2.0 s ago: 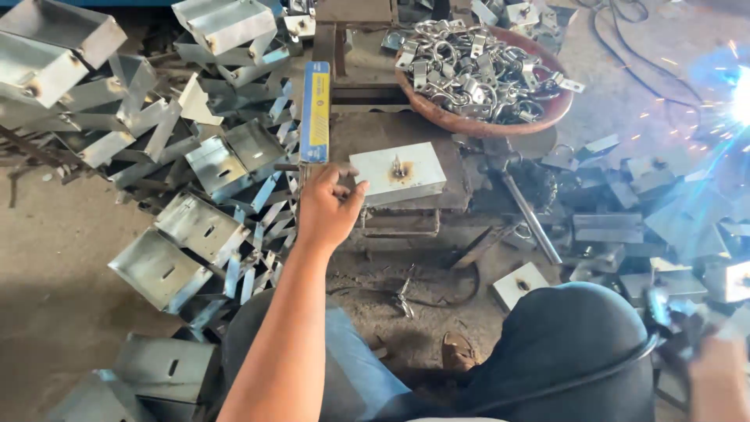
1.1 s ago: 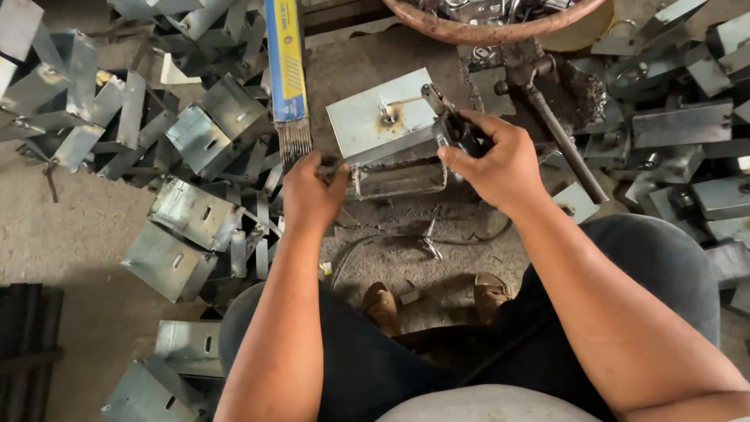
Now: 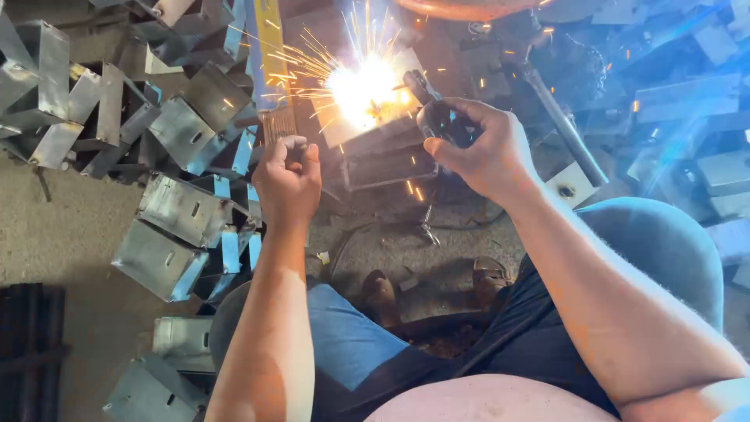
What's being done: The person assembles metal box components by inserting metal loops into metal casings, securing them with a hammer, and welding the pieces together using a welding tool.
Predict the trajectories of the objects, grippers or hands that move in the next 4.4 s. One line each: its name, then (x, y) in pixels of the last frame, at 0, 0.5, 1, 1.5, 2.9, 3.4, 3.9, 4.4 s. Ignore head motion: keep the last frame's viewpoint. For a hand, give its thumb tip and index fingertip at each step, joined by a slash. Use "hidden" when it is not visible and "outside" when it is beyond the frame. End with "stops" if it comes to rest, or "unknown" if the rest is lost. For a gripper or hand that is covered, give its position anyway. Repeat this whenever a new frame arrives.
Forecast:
black welding electrode holder: (443, 117) (469, 99) (375, 173) (378, 160) (377, 160) (722, 53) outside (745, 288)
rectangular metal casing: (369, 100) (369, 100) (369, 100) (369, 100) (369, 100) (369, 100) (369, 100) (499, 179)
left hand: (313, 147)/(302, 143) (297, 143)/(291, 142) (278, 145)/(274, 147) (265, 142)/(260, 141) (261, 141)/(258, 138) (334, 156)/(271, 102) (387, 137)/(358, 45) (498, 187)/(534, 95)
right hand: (429, 146)/(439, 105) (489, 108)/(490, 63) (423, 188)/(411, 164) (427, 182)/(415, 158) (429, 178)/(418, 154) outside/(737, 43) (729, 315)/(669, 313) (686, 308)/(675, 314)

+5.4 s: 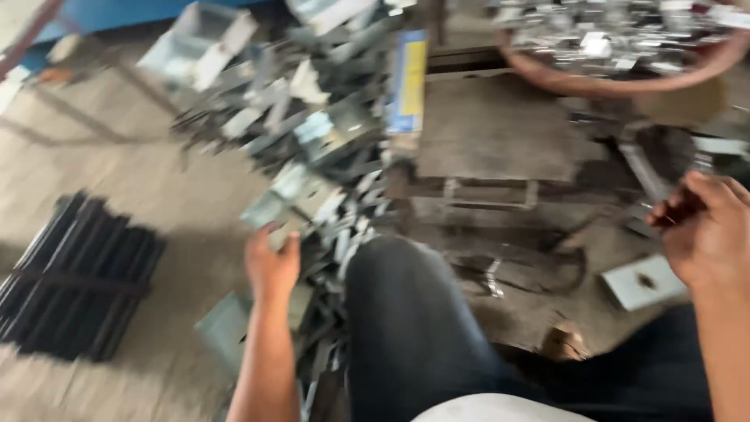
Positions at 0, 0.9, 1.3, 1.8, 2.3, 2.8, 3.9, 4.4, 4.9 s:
rectangular metal casing: (277, 218) (329, 212) (485, 178) (508, 166) (521, 196) (556, 201) (504, 197) (497, 189) (501, 187)
metal loop with bracket: hidden hidden hidden hidden hidden hidden (523, 174) (487, 161) (496, 169)
metal-handled hammer: (639, 164) (639, 164) (639, 164) (639, 164) (639, 164) (639, 164) (639, 164) (639, 152) (742, 102)
left hand: (294, 236)/(275, 225) (281, 188)/(287, 182) (479, 161)/(475, 148) (517, 177)/(518, 159) (651, 68)/(665, 43) (636, 42)/(640, 17) (507, 136)/(512, 150) (487, 137)/(484, 135) (488, 148)/(479, 124)
right hand: (690, 180)/(692, 192) (647, 162)/(647, 172) (516, 193)/(516, 195) (524, 215)/(529, 207) (529, 198)/(539, 192) (548, 192)/(552, 190) (523, 212)/(519, 217) (634, 190)/(681, 169) (690, 176)/(688, 186)

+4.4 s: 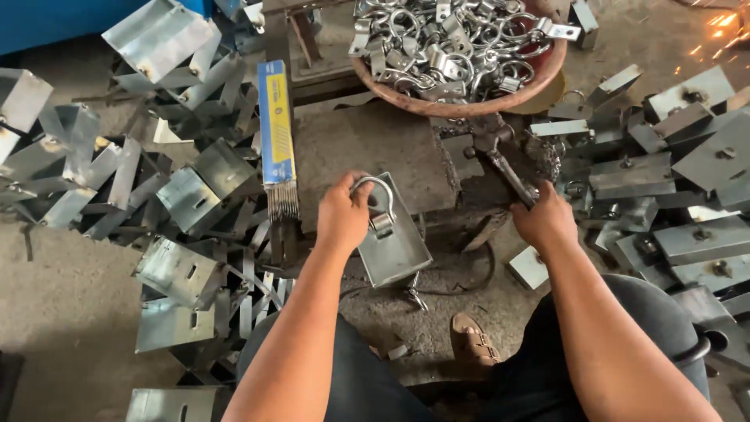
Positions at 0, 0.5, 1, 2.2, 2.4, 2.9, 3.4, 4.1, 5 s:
black welding electrode holder: (712, 341) hidden hidden hidden hidden hidden hidden hidden (667, 208)
rectangular metal casing: (390, 234) (395, 230) (400, 221) (401, 224) (401, 226) (400, 228) (354, 195) (361, 199) (358, 191)
metal loop with bracket: (376, 206) (384, 212) (380, 205) (381, 210) (380, 212) (382, 213) (352, 187) (354, 190) (355, 183)
metal-handled hammer: (505, 169) (561, 138) (436, 257) (470, 207) (655, 261) (481, 184) (509, 182) (518, 197) (518, 197)
left hand: (370, 183)/(367, 180) (374, 191)/(361, 169) (368, 192)/(361, 188) (366, 197)/(355, 189) (364, 197)/(355, 191) (365, 199)/(357, 194) (375, 237)/(367, 226) (355, 187)/(352, 183) (349, 183)/(348, 177)
right hand: (509, 203)/(540, 178) (541, 203)/(543, 208) (463, 291)/(480, 294) (474, 258)/(489, 267) (578, 248)/(564, 253) (487, 245)/(500, 243) (526, 224)/(533, 202) (708, 254)/(709, 266) (744, 178)/(707, 184)

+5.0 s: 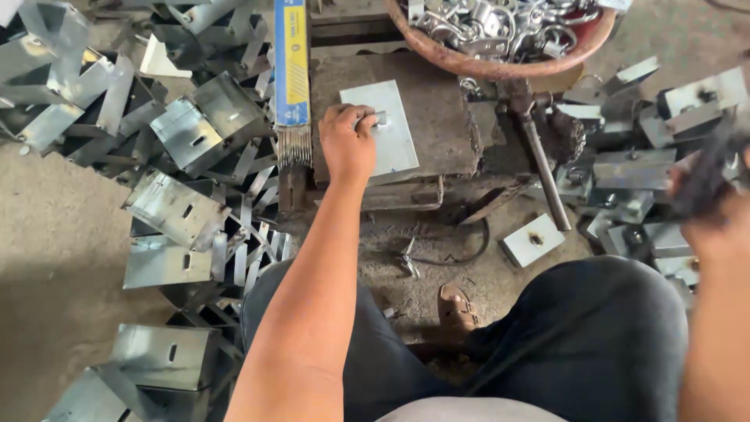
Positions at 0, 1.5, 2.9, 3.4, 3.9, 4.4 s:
black welding electrode holder: (709, 176) (443, 161) (439, 159) (501, 139) (513, 125) (526, 129)
left hand: (370, 120)/(370, 113) (369, 115)/(369, 109) (366, 107)/(347, 89) (359, 103)/(340, 91) (406, 174)/(340, 151) (323, 154)/(353, 153)
right hand: outside/(739, 162) (423, 188)/(452, 145) (422, 186)/(439, 149) (479, 150)/(511, 117) (492, 144)/(525, 107) (514, 135)/(543, 109)

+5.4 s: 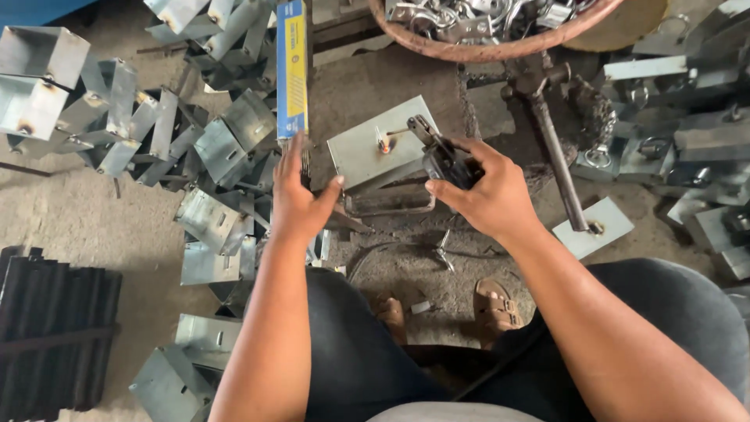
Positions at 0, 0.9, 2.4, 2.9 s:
black welding electrode holder: (448, 162) (444, 160) (389, 192) (384, 193)
left hand: (340, 183)/(301, 133) (426, 269)/(423, 248) (430, 281)/(437, 246) (431, 283)/(441, 248)
right hand: (430, 188)/(450, 144) (431, 185)/(439, 151) (397, 219)/(389, 174) (391, 216)/(383, 173)

